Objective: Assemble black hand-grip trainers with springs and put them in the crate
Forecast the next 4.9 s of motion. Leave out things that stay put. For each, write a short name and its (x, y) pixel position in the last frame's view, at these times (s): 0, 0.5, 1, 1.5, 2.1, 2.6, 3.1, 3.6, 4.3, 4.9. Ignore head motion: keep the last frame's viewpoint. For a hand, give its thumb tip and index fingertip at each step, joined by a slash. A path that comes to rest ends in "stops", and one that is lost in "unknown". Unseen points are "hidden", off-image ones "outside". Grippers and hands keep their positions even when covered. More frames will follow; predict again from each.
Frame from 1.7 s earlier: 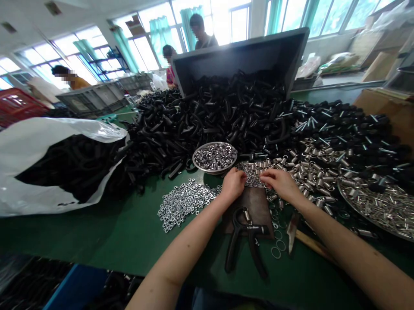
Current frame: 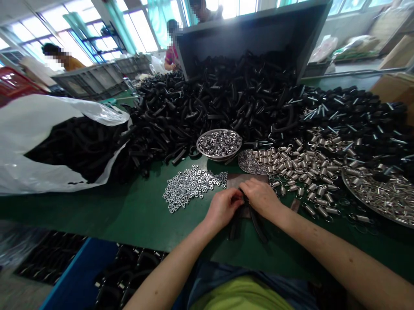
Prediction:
black hand-grip trainer: (245, 213) (250, 209) (248, 207) (249, 207) (249, 209) (242, 202) stops
wooden-handled hammer: (296, 206) (305, 223) (310, 213) (267, 190) (278, 208) (301, 226) (299, 222) (303, 230) stops
left hand: (242, 202)/(244, 199) (247, 204)/(249, 204) (239, 219)/(244, 202) (237, 219)/(244, 203) (236, 218)/(238, 200) (240, 213)/(240, 197) (249, 228)/(238, 200) (252, 221)/(237, 202) (246, 164)/(246, 165) (246, 171)/(243, 174)
right hand: (245, 192)/(242, 193) (309, 234)/(313, 226) (320, 231)/(311, 218) (279, 205)/(270, 188) (295, 226)/(282, 204) (322, 250)/(313, 227) (301, 228)/(293, 216) (277, 170)/(272, 170) (262, 166)/(262, 167) (265, 164)/(260, 164)

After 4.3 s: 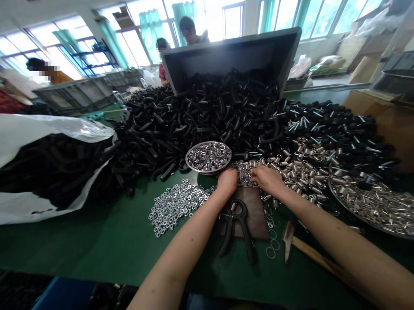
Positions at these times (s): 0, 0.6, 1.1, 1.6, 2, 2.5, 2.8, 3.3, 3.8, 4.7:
wooden-handled hammer: (301, 246) (301, 246) (301, 246) (301, 246) (301, 246) (301, 246) (307, 248) (261, 201) (265, 192) (265, 212)
left hand: (237, 177)/(237, 178) (236, 186)/(233, 189) (220, 219)/(219, 218) (220, 218)/(219, 219) (223, 215)/(222, 216) (237, 218)/(236, 217) stops
right hand: (253, 178)/(253, 179) (255, 176)/(251, 176) (243, 192)/(240, 192) (235, 200)/(234, 201) (234, 201)/(234, 201) (275, 219)/(270, 213) (331, 277)/(331, 262) (284, 225)/(270, 204) (273, 218)/(263, 195) (283, 234)/(271, 213)

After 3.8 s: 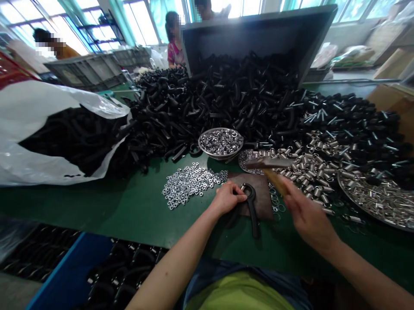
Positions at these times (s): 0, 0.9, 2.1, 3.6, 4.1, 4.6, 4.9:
black hand-grip trainer: (248, 203) (248, 206) (244, 205) (235, 206) (158, 200) (140, 212) (140, 212)
wooden-handled hammer: (275, 178) (274, 197) (291, 205) hidden (332, 239) stops
left hand: (245, 198)/(242, 197) (246, 200)/(242, 199) (240, 218)/(235, 211) (238, 214)/(235, 215) (161, 209)/(160, 207) unknown
right hand: (283, 199)/(274, 179) (289, 214)/(279, 197) (302, 228)/(292, 201) unknown

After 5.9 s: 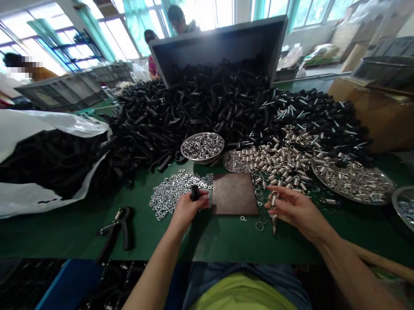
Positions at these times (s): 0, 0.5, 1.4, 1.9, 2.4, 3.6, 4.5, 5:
black plastic grip handle: (195, 194) (219, 216) (230, 229) (239, 225) (226, 229) (239, 218) (226, 215) (218, 214)
steel coil spring: (273, 199) (251, 222) (247, 209) (246, 210) (230, 203) (245, 200) (221, 192) (212, 193)
adjustment screw with black knob: hidden hidden hidden hidden hidden hidden (238, 199) (229, 205)
left hand: (209, 197)/(208, 195) (239, 218)/(236, 213) (244, 220)/(240, 221) (256, 230)/(250, 224) (236, 216)/(236, 223) (246, 209)/(246, 215) (223, 195)/(227, 203) (218, 198)/(221, 205)
right hand: (273, 200)/(267, 190) (248, 213)/(250, 215) (243, 214)/(242, 208) (242, 213)/(240, 211) (259, 188)/(258, 191) (251, 197)/(247, 202) (242, 201)/(236, 197) (232, 206)/(227, 200)

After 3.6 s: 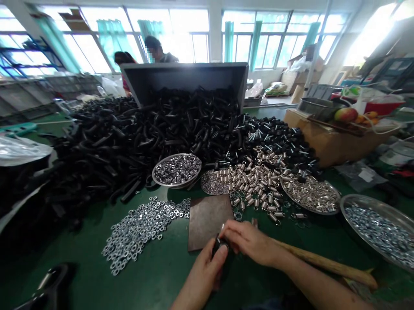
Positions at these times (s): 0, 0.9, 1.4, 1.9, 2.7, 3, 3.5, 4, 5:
black plastic grip handle: (218, 254) (203, 252) (194, 254) (193, 237) (205, 231) (205, 230) (205, 231) (206, 232) (193, 237)
steel coil spring: (223, 229) (197, 224) (187, 228) (197, 216) (212, 215) (212, 216) hidden hidden (202, 210)
adjustment screw with black knob: hidden (215, 233) (206, 241) (207, 236) (211, 236) (211, 237) (212, 237) (211, 236) (187, 222)
left hand: (225, 241)/(226, 247) (200, 227)/(205, 236) (194, 233)/(198, 241) (201, 232)/(193, 231) (214, 243)/(207, 222) (214, 243)/(206, 221) (214, 244)/(205, 223) (214, 246)/(207, 215) (184, 219)/(195, 221)
right hand: (230, 225)/(226, 231) (220, 234)/(213, 231) (209, 241)/(205, 234) (208, 228)/(206, 236) (209, 177)/(211, 178) (210, 176)/(209, 175) (208, 216)/(208, 219) (209, 209)/(209, 211) (216, 195)/(215, 195)

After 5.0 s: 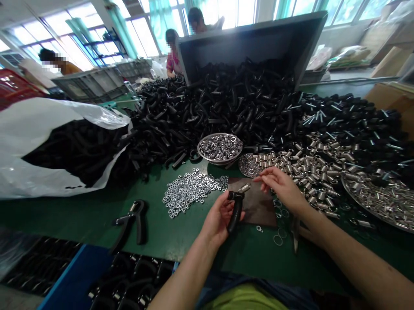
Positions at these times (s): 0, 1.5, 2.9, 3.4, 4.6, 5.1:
black plastic grip handle: (235, 209) (244, 209) (242, 207) stops
steel coil spring: (245, 188) (253, 199) (247, 192) (239, 193) (241, 190) (241, 189)
adjustment screw with black knob: (230, 195) (251, 216) (252, 210) (254, 206) stops
left hand: (228, 192)/(237, 196) (255, 224)/(245, 202) (258, 217)/(241, 200) (240, 211)/(240, 207) (243, 208)/(239, 208) unknown
right hand: (262, 177)/(260, 176) (327, 254)/(330, 245) unknown

